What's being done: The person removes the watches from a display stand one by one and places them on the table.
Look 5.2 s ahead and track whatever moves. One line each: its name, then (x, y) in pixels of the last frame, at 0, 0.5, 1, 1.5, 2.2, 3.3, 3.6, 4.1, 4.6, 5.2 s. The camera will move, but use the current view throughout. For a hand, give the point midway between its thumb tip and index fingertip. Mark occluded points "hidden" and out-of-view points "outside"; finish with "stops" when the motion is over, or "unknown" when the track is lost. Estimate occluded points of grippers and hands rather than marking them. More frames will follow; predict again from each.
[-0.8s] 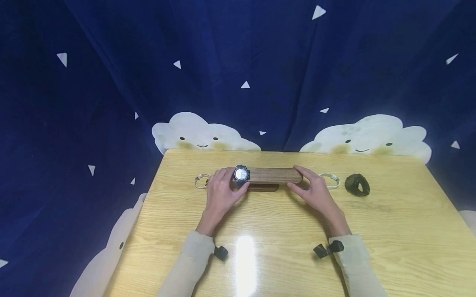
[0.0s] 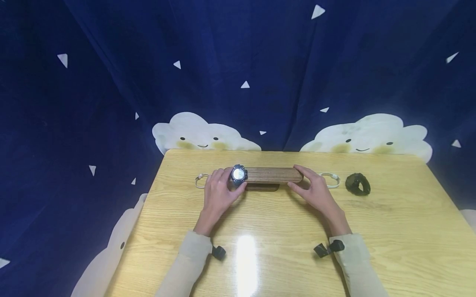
black digital watch: (239, 175) (237, 175) (234, 175) (232, 175) (230, 174) (225, 174) (224, 174) (221, 175) (217, 175) (213, 175)
left hand: (242, 176) (239, 176) (237, 176) (235, 176) (232, 175) (228, 175) (226, 175) (224, 175) (220, 175) (215, 176)

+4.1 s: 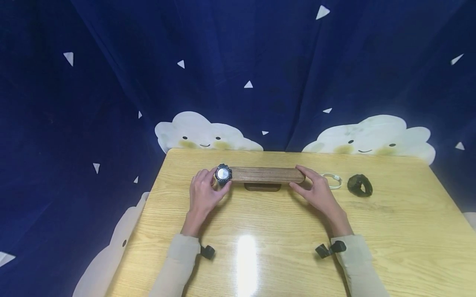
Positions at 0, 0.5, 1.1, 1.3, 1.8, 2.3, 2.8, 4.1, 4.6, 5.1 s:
black digital watch: (223, 174) (219, 174) (215, 175) (213, 176) (207, 177) (199, 177) (189, 181) (181, 186) (184, 186) (187, 186)
left hand: (226, 175) (222, 175) (217, 176) (215, 176) (209, 178) (202, 179) (192, 182) (183, 186) (187, 186) (190, 187)

